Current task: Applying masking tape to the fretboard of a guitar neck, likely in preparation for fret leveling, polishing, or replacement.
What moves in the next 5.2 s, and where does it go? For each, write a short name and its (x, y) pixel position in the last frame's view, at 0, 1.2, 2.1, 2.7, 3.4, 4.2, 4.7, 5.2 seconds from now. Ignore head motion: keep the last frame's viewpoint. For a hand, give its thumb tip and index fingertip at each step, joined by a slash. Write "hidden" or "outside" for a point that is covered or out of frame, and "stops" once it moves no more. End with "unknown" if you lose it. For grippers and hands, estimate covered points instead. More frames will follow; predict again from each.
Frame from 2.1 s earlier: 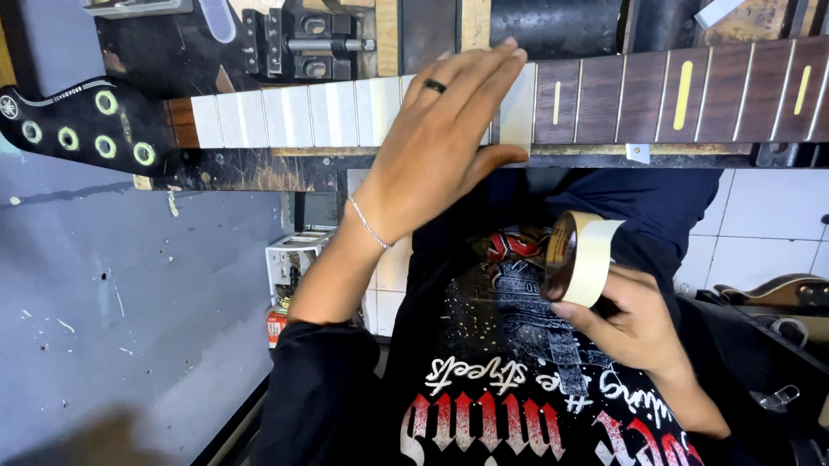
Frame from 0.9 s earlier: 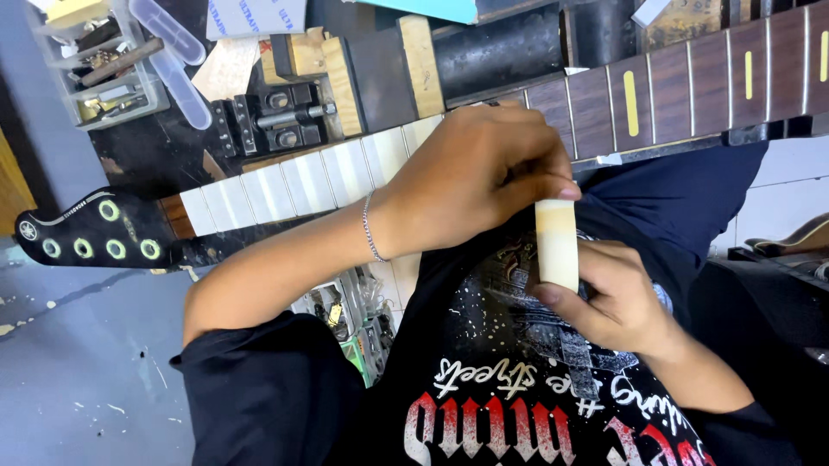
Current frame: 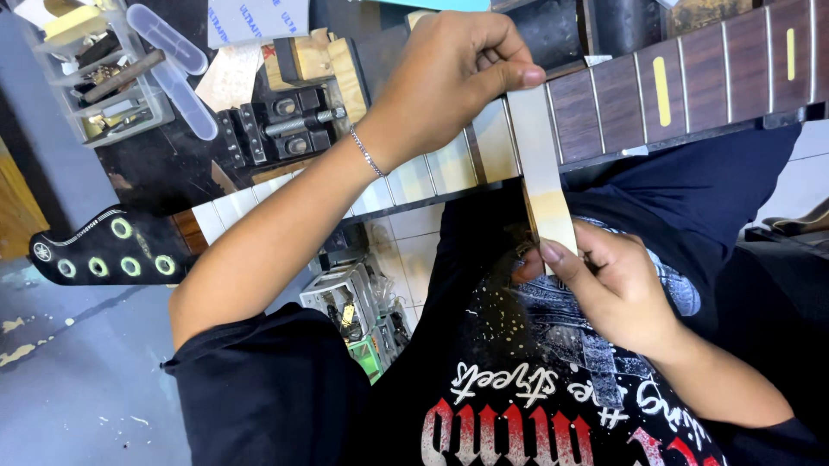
left hand: (547, 71)/(524, 83) (545, 63)/(511, 88) (555, 65)/(519, 91) (552, 65)/(513, 91) (548, 60)/(516, 86) (553, 66)/(514, 92) (536, 90)/(527, 102) (538, 104)/(527, 85)

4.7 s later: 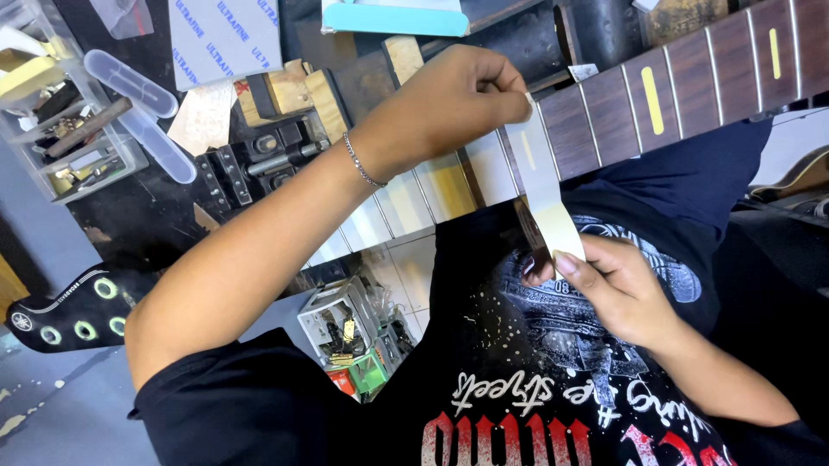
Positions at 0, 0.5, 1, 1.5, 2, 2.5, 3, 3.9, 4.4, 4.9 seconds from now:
left hand: (527, 108)/(518, 121) (531, 123)/(517, 104) (526, 102)/(517, 112) (530, 120)/(536, 107) (540, 157)/(537, 107) (548, 188)/(565, 90) (549, 188)/(569, 84) (524, 91)/(506, 116) (513, 85)/(520, 90) (526, 108)/(532, 120)
right hand: (561, 262)/(540, 278) (561, 264)/(540, 281) (561, 263)/(535, 279) (561, 268)/(534, 278) (565, 267)/(538, 280) (563, 264)/(537, 278) (559, 263)/(535, 277) (554, 262)/(529, 265) stops

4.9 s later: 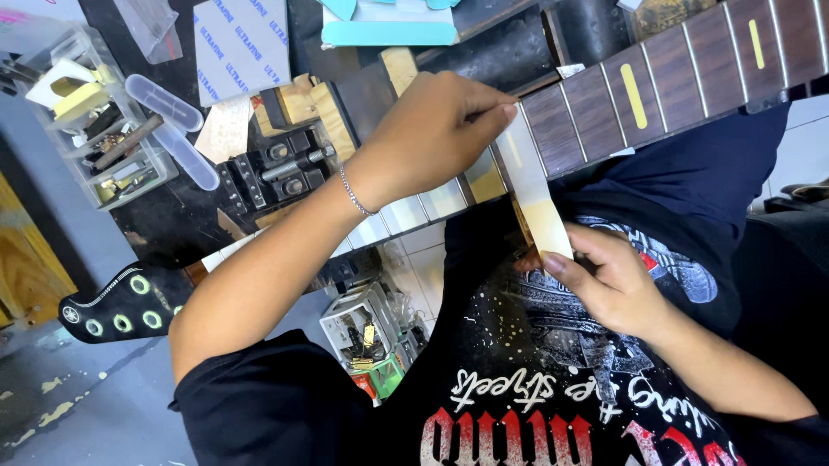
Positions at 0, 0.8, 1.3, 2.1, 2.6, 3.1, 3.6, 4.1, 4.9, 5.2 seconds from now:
roll of masking tape: (543, 233) (550, 241) (550, 241) (550, 241) (552, 235) (548, 241) (547, 245) (554, 256) (598, 275) (635, 246)
metal cutter blade: (622, 153) (622, 153) (643, 161) (677, 174) (561, 198) (555, 204) (518, 201) (629, 165) (647, 136) (647, 136)
left hand: (510, 107)/(521, 119) (519, 108)/(480, 133) (541, 140)/(463, 135) (496, 131)/(470, 140) (527, 214)/(539, 207) (526, 221)/(537, 213) (526, 221)/(533, 216) (537, 240)/(550, 230) (569, 262)/(588, 255) (547, 189)/(521, 147)
right hand: (544, 258)/(526, 259) (610, 225)/(585, 223) (623, 142)/(638, 142) (756, 180)/(737, 135) (641, 174)/(583, 186) (633, 183)/(573, 194) (610, 168)/(531, 197) (682, 181)/(641, 167) (657, 269)/(618, 230) (654, 291)/(628, 280)

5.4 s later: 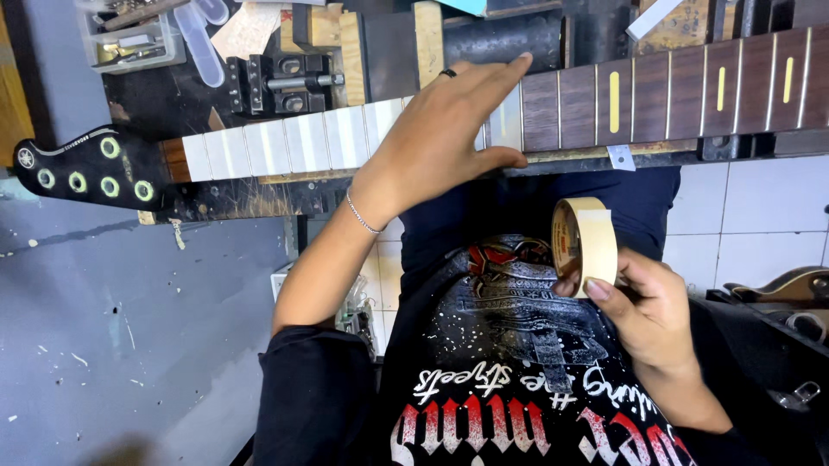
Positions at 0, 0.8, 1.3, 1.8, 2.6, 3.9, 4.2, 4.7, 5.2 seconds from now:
roll of masking tape: (586, 247) (585, 229) (566, 221) (561, 212) (550, 203) (557, 200) (554, 201) stops
left hand: (527, 163)/(529, 56) (520, 191)/(534, 52) (565, 197)/(557, 200) (555, 83)/(547, 95) (542, 53)/(531, 67) (546, 59)/(528, 77) (544, 57)/(525, 78) (541, 58)/(522, 79) (544, 68)/(510, 86)
right hand: (592, 283)/(572, 272) (584, 265)/(565, 261) (538, 277)/(552, 272) (530, 254)/(518, 257) (537, 236)/(517, 254) (532, 242)/(520, 254) (527, 242)/(518, 251) (528, 239)/(514, 253) (528, 238)/(511, 254)

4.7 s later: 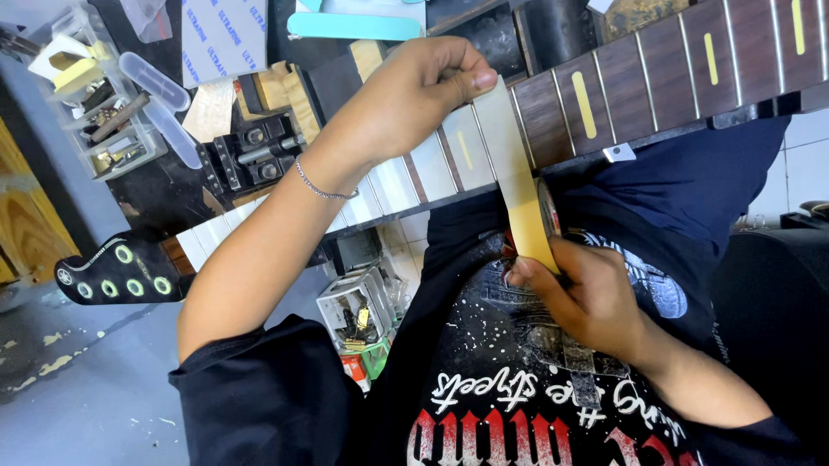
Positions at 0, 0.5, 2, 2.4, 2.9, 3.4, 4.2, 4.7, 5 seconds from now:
roll of masking tape: (534, 230) (531, 227) (528, 229) (517, 231) (539, 239) (539, 223) (546, 238) (546, 235) (549, 241)
left hand: (491, 71)/(478, 96) (498, 80)/(467, 107) (516, 113)/(493, 131) (496, 104)/(425, 110) (506, 251)/(522, 233) (517, 224)/(527, 212) (517, 230)/(527, 220) (513, 226)/(523, 217) (521, 228)/(529, 220)
right hand: (524, 265)/(516, 277) (524, 264)/(513, 278) (525, 260)/(505, 258) (626, 220)/(605, 187) (492, 100)/(517, 98) (499, 107)/(523, 93) (514, 150)/(523, 81) (631, 140)/(633, 109) (631, 147)/(672, 124)

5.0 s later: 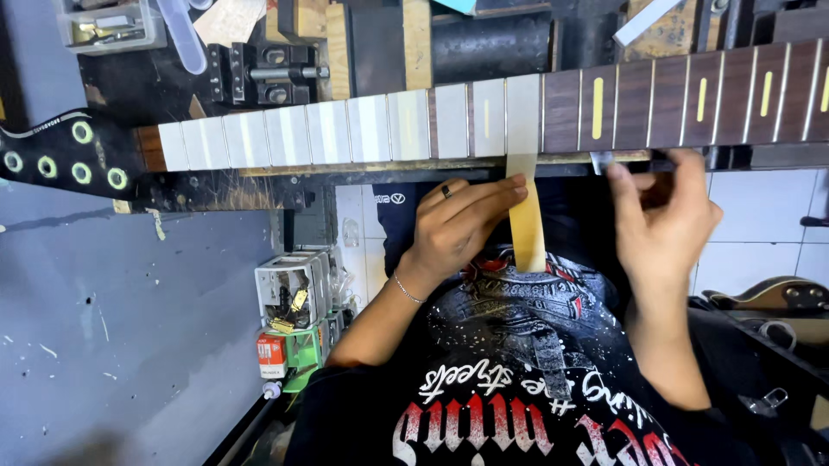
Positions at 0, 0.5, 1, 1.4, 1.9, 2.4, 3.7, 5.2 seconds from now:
roll of masking tape: (527, 230) (520, 218) (524, 226) (527, 225) (525, 225) (517, 243) (564, 246) (570, 243)
metal cutter blade: (601, 162) (650, 209) (557, 177) (546, 175) (534, 172) (621, 180) (623, 158) (623, 158)
left hand: (514, 203)/(524, 196) (494, 202)/(518, 195) (503, 198)/(520, 197) (505, 200)/(522, 199) (506, 201)/(523, 200) (508, 208)/(524, 210) (534, 188)/(554, 143) (542, 161)/(506, 92)
right hand: (614, 165)/(650, 155) (671, 244)/(688, 219) (616, 184)/(597, 181) (594, 177)/(580, 182) (600, 188)/(567, 183) (658, 209)/(651, 191) (556, 276)/(539, 282) (559, 270)/(541, 267)

